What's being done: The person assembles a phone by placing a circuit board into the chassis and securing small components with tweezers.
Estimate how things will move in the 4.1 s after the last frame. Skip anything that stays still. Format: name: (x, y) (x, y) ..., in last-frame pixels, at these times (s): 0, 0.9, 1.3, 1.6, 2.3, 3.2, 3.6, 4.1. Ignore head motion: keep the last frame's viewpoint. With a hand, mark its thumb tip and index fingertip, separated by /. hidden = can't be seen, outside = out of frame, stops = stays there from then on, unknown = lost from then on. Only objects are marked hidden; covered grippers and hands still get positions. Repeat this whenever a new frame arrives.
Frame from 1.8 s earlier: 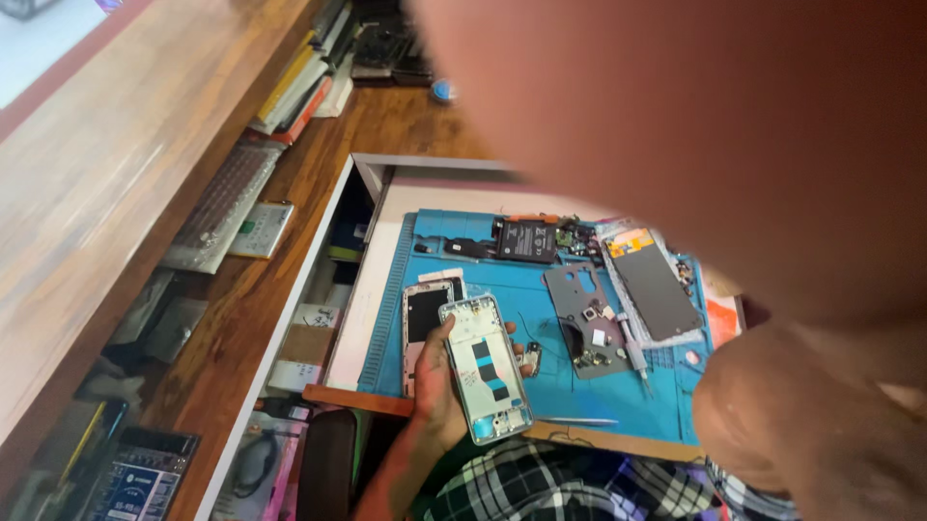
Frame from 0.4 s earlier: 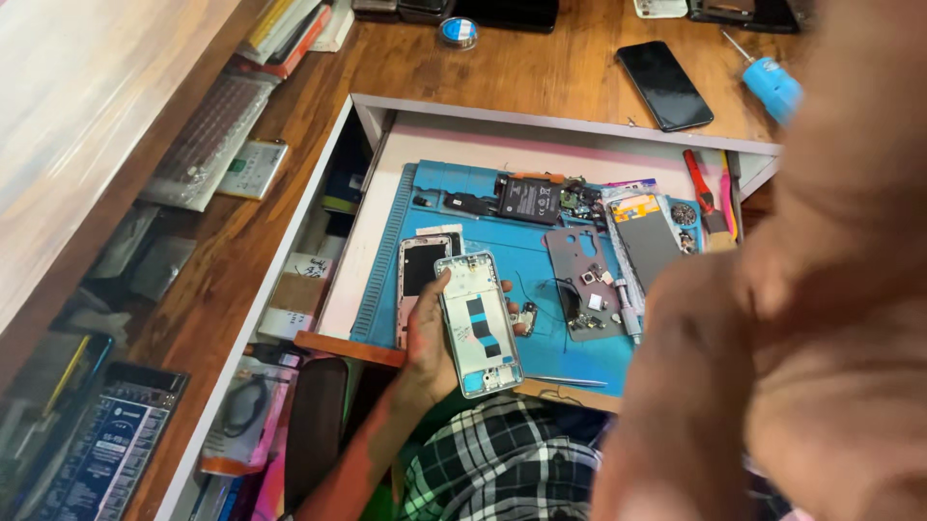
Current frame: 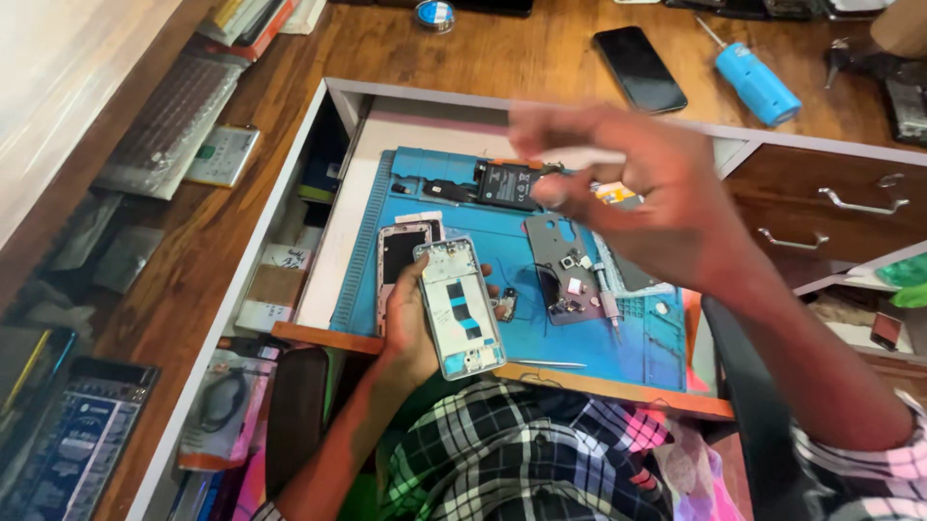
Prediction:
white phone chassis with blue-black tape: (459, 308) (438, 274) (444, 280) (442, 280) (437, 280) (443, 282) (449, 285) (465, 312)
curved black flex cable: (547, 282) (538, 248) (528, 249) (531, 242) (529, 235) (463, 267) stops
left hand: (421, 256)/(474, 259) (394, 229)/(445, 214) (392, 228)/(438, 207) (384, 228)/(445, 212) (386, 229)/(430, 209) (395, 231)/(452, 217) (402, 232)/(459, 221) (468, 288)/(440, 225)

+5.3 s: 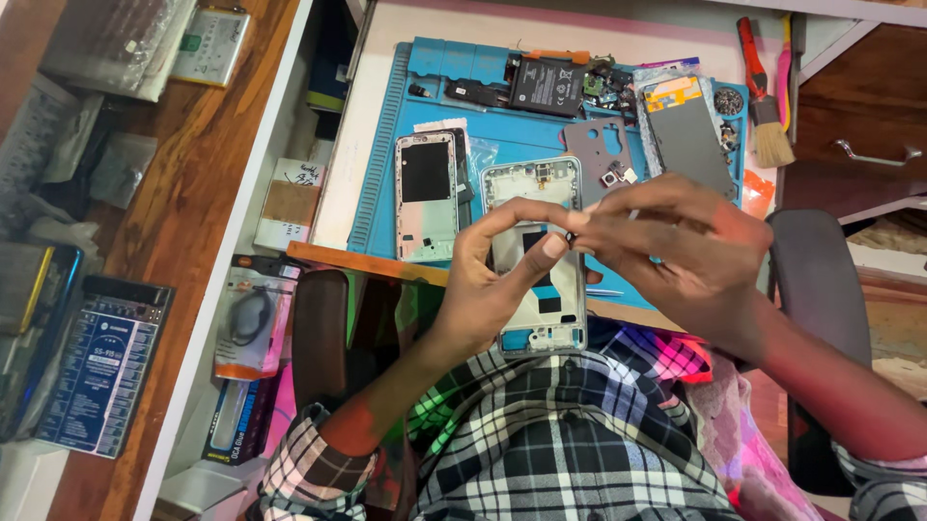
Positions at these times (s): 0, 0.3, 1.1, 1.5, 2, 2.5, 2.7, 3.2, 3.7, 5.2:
white phone chassis with blue-black tape: (536, 255) (529, 253) (548, 271) (554, 272) (550, 274) (543, 290) (547, 290) (545, 280) (520, 294) (518, 300)
tiny black phone component: (571, 236) (572, 226) (575, 201) (574, 202) (565, 201) (556, 200) (553, 199) (554, 207) (536, 221) (528, 231)
left hand: (556, 243)/(572, 233) (569, 249)/(579, 236) (566, 255)/(513, 158) (577, 275)/(534, 164) (582, 283)/(524, 168) (562, 276)/(505, 168) (568, 276)/(508, 162) (532, 238)/(532, 178) (518, 226)/(518, 197) (515, 234)/(531, 209)
right hand: (586, 243)/(583, 219) (600, 248)/(581, 245) (577, 213)/(592, 201) (580, 212)/(591, 198) (576, 224)/(572, 204) (561, 235)/(559, 199) (572, 232)/(580, 191) (582, 233)/(570, 197) (554, 241)/(541, 220) (548, 251)/(535, 225)

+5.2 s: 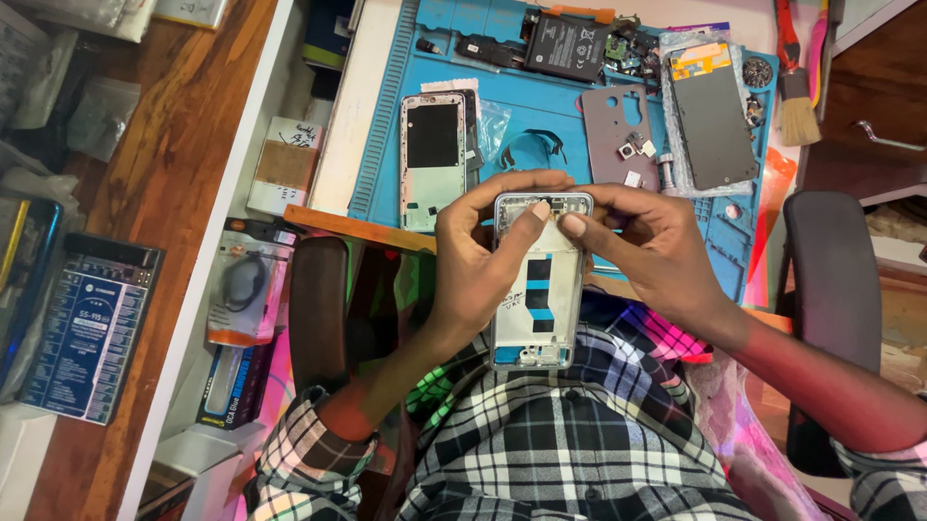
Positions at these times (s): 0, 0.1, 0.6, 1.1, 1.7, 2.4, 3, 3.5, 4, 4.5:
white phone chassis with blue-black tape: (539, 279) (539, 280) (537, 283) (539, 285) (534, 284) (589, 341) (606, 372) (592, 346) (572, 316) (559, 299)
tiny black phone component: (555, 205) (555, 206) (551, 210) (549, 206) (550, 216) (596, 245) (607, 266) (603, 264) (581, 249) hidden
left hand: (543, 209)/(562, 182) (542, 205)/(561, 185) (538, 209)/(558, 186) (530, 207)/(554, 180) (537, 221)/(554, 198) (568, 275)/(575, 210) (583, 307)/(594, 232) (574, 289)/(589, 235) (561, 255)/(574, 228) (555, 243)/(560, 235)
right hand: (573, 228)/(559, 199) (573, 229)/(559, 200) (571, 232)/(556, 200) (572, 226)/(556, 202) (569, 238)/(556, 208) (632, 259)/(609, 235) (652, 277)/(625, 249) (642, 283)/(625, 254) (612, 269)/(603, 232) (596, 255)/(590, 220)

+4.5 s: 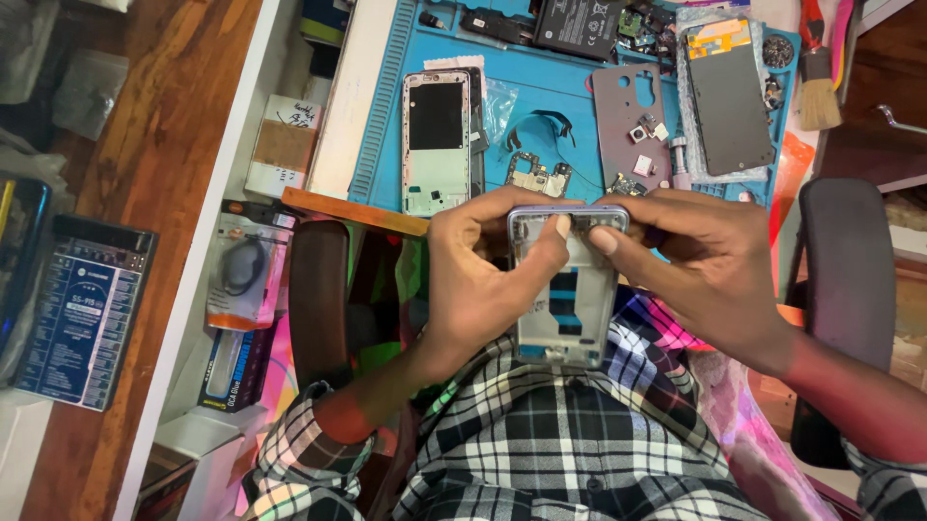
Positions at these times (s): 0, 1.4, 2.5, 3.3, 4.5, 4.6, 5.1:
white phone chassis with blue-black tape: (565, 287) (556, 277) (543, 245) (557, 212) (562, 204) (555, 212) (556, 211)
left hand: (562, 228)/(567, 219) (551, 204)/(551, 208) (525, 176)/(534, 178) (505, 154)/(523, 135) (445, 146)/(540, 112) (444, 145)/(542, 110) (438, 143)/(541, 111)
right hand: (604, 241)/(599, 203) (588, 220)/(578, 200) (569, 246)/(561, 184) (615, 191)/(528, 219) (550, 271)/(563, 157) (545, 274)/(555, 164) (549, 271)/(554, 170)

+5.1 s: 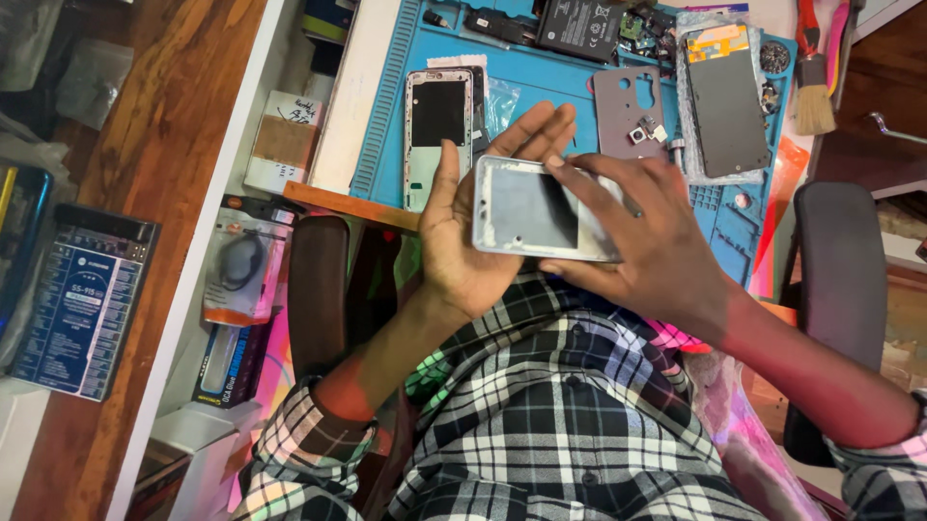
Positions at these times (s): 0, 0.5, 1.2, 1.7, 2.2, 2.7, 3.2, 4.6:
white phone chassis with blue-black tape: (558, 210) (582, 187) (559, 217) (549, 226) (469, 172) (477, 180) (495, 186) (404, 157)
small circuit board: (542, 167) (542, 167) (542, 167) (542, 167) (542, 167) (541, 175) (556, 189) (533, 206)
left hand: (442, 139)/(545, 110) (494, 160)/(529, 123) (515, 159)/(524, 149) (500, 163)/(541, 153) (388, 124)/(462, 91) (403, 118)/(479, 102) (429, 116)/(514, 108) (323, 93)/(407, 77)
right hand: (550, 269)/(557, 168) (637, 152)/(554, 173) (606, 185)/(528, 210) (611, 191)/(523, 210) (612, 160)/(614, 148) (558, 195)/(570, 156) (561, 199)/(579, 168) (553, 214)/(559, 178)

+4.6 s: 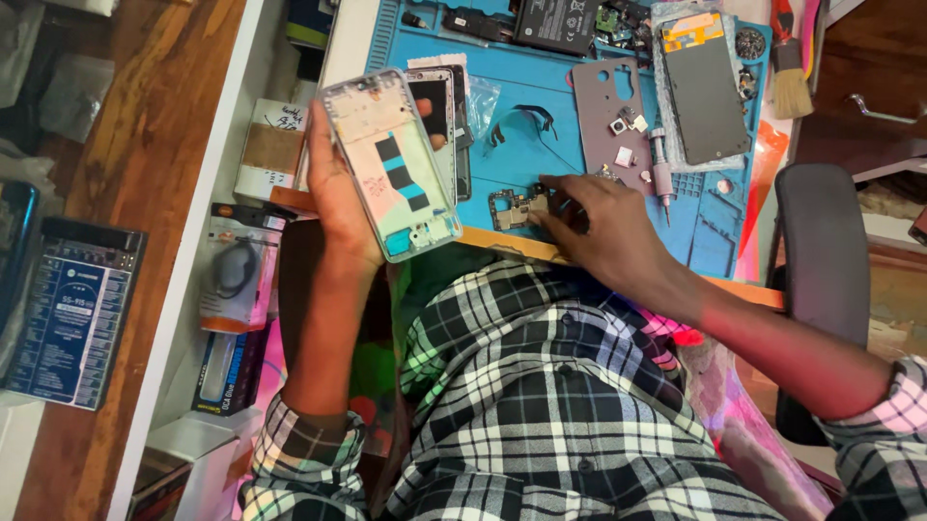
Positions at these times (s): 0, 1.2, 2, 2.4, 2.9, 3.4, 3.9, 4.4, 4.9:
white phone chassis with blue-black tape: (391, 165) (377, 183) (469, 165) (467, 179) (471, 178) (486, 187) stops
silver phone frame with black pad and orange flex: (435, 119) (433, 142) (578, 153) (563, 177) (560, 183) stops
left hand: (309, 107)/(390, 88) (315, 117)/(396, 101) (402, 85)/(495, 82) (401, 104)/(492, 99) (407, 107)/(497, 107) (428, 130)/(474, 111) stops
right hand: (540, 215)/(544, 180) (432, 162)/(478, 105) (599, 170)/(580, 128) (593, 193)/(574, 157) (589, 195)/(573, 159) (587, 198)/(574, 167) stops

